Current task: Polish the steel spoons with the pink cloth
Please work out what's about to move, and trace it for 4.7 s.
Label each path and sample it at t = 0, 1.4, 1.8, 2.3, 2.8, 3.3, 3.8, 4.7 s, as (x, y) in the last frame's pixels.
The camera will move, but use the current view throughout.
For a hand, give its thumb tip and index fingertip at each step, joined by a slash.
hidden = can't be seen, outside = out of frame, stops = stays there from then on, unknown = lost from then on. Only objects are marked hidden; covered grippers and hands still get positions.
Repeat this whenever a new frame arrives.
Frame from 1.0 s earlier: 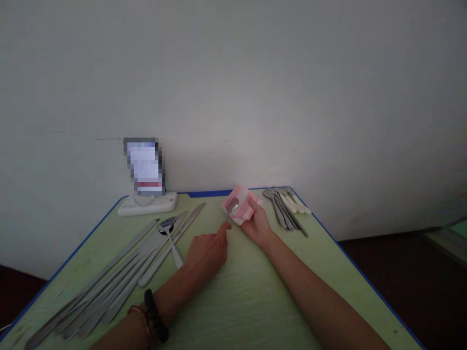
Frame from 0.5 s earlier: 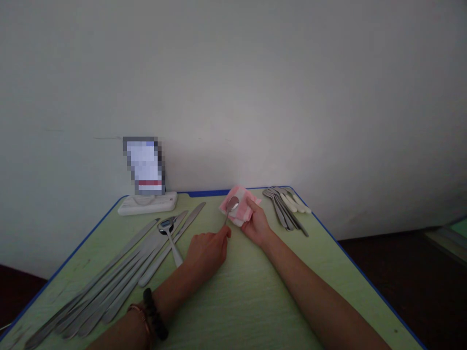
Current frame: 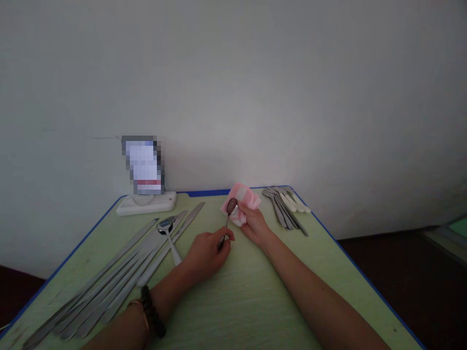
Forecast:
steel spoon: (227, 222) (227, 218) (226, 219) (225, 219) (224, 220) (222, 219) (218, 217) (226, 230)
pink and white striped cloth: (241, 202) (240, 204) (237, 204) (236, 205) (235, 206) (237, 205) (237, 204) (234, 215)
left hand: (228, 240)/(232, 240) (226, 230)/(229, 218) (228, 237)/(226, 207) (226, 240)/(224, 206) (226, 237)/(222, 206) (224, 231)/(217, 205) (219, 229)/(211, 203) (226, 239)/(227, 214)
right hand: (237, 201)/(238, 196) (233, 206)/(236, 198) (229, 208)/(231, 201) (229, 209)/(230, 202) (228, 210)/(229, 202) (231, 209)/(229, 200) (253, 193)/(232, 192) (231, 211)/(227, 203)

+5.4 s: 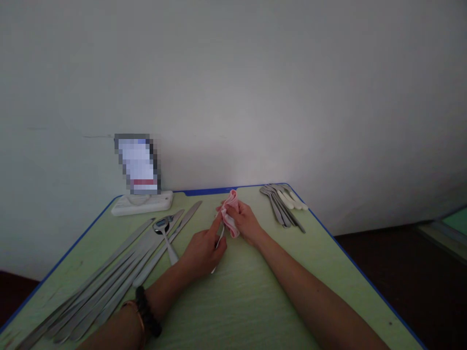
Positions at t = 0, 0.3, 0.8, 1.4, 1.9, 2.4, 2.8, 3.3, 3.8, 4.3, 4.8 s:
steel spoon: (222, 232) (223, 231) (221, 221) (228, 217) (220, 211) (222, 213) (219, 211) (222, 212) (224, 216) (230, 218) (226, 215)
pink and white striped cloth: (231, 213) (230, 212) (232, 215) (238, 213) (228, 208) (226, 210) (234, 202) (237, 202) (231, 208) (233, 213) (237, 205)
left hand: (224, 237)/(223, 212) (224, 236)/(221, 208) (223, 232)/(217, 206) (223, 228)/(227, 225) (219, 222)/(221, 221) (219, 225)/(219, 222) (216, 222)/(218, 220) (219, 225)/(218, 222) (221, 227)/(220, 222) (223, 230)/(223, 238) (219, 224)/(223, 227)
right hand: (224, 205)/(222, 204) (226, 207)/(224, 199) (226, 207)/(225, 205) (248, 190)/(233, 192) (235, 205)/(232, 197) (233, 209)/(230, 204) (240, 201)/(240, 199) (244, 199)/(243, 195) (242, 194)/(235, 195) (246, 189)/(234, 200) (256, 189)/(241, 193)

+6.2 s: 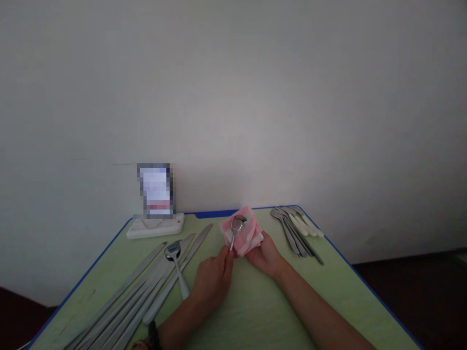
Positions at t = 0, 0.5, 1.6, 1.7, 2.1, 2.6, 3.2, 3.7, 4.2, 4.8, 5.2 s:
steel spoon: (233, 240) (234, 240) (237, 240) (237, 243) (237, 246) (241, 246) (245, 246) (243, 247) (242, 239) (241, 237) (243, 232)
left hand: (229, 253)/(231, 253) (231, 253)/(232, 259) (233, 253)/(235, 242) (234, 253)/(237, 244) (236, 261)/(243, 243) (251, 276)/(249, 252) (249, 274)/(242, 260) (250, 276)/(241, 289) (246, 266)/(250, 270) (245, 261)/(249, 273) (242, 254)/(244, 268)
right hand: (248, 221)/(238, 225) (253, 223)/(239, 224) (250, 221)/(250, 217) (247, 222)/(247, 218) (243, 228)/(242, 230) unknown

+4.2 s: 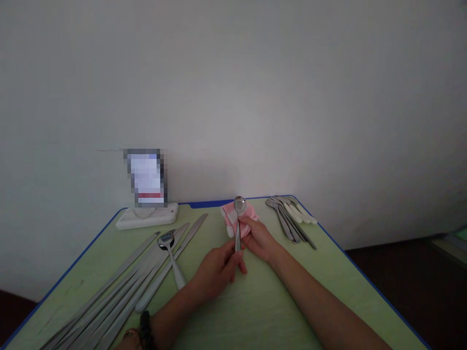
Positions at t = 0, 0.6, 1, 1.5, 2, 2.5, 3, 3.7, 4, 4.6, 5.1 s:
steel spoon: (238, 227) (237, 226) (239, 220) (244, 217) (239, 221) (236, 225) (235, 224) (231, 231) (229, 230) (229, 233) (230, 237)
pink and white striped cloth: (238, 217) (238, 219) (240, 218) (240, 218) (234, 222) (231, 225) (229, 224) (236, 215) (234, 220) (235, 223) (233, 226)
left hand: (242, 253)/(246, 257) (241, 249)/(245, 260) (238, 242)/(240, 255) (236, 238)/(237, 252) (241, 247)/(238, 262) (238, 248)/(233, 266) (240, 244)/(237, 262) (235, 241)/(232, 233) (233, 240)/(226, 219) (235, 244)/(226, 221) (237, 247)/(228, 223)
right hand: (238, 218)/(236, 217) (239, 217)/(236, 215) (242, 213)/(239, 211) (251, 207)/(240, 211) (247, 209)/(233, 216) (238, 219)/(230, 220) (235, 219)/(231, 225) (258, 205)/(237, 208) (243, 212)/(233, 215) (245, 208)/(232, 214) (235, 220)/(231, 219)

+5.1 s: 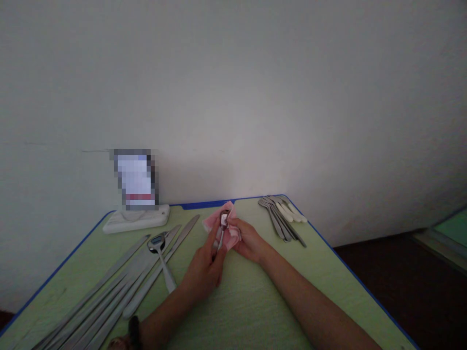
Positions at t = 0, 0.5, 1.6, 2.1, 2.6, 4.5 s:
steel spoon: (221, 236) (222, 238) (223, 232) (221, 225) (216, 221) (229, 237)
pink and white striped cloth: (224, 225) (226, 224) (226, 219) (228, 219) (236, 212) (240, 225)
left hand: (228, 246)/(219, 222) (230, 248)/(220, 222) (225, 239)/(221, 222) (218, 232)/(220, 227) (215, 231)/(214, 220) (229, 245)/(235, 246)
right hand: (227, 219)/(222, 219) (236, 206)/(223, 216) (232, 213)/(229, 214) (232, 216)/(233, 211) (243, 209)/(239, 203) (241, 206)/(234, 213)

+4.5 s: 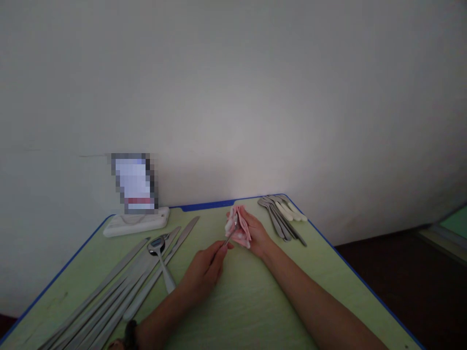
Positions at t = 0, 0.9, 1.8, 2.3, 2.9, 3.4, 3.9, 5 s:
steel spoon: (228, 237) (226, 229) (228, 233) (227, 232) (225, 236) (227, 230) (227, 228) (227, 235)
left hand: (227, 245)/(234, 246) (224, 242)/(227, 232) (227, 248)/(223, 244) (228, 248)/(226, 265) (227, 246)/(226, 265) (225, 239)/(227, 246) (225, 239)/(229, 248) (227, 249)/(234, 260)
right hand: (239, 206)/(232, 213) (252, 201)/(234, 206) (229, 218)/(229, 213) (228, 219)/(228, 209) (225, 220)/(223, 212) (240, 205)/(235, 203) (242, 204)/(230, 205) (238, 209)/(233, 209)

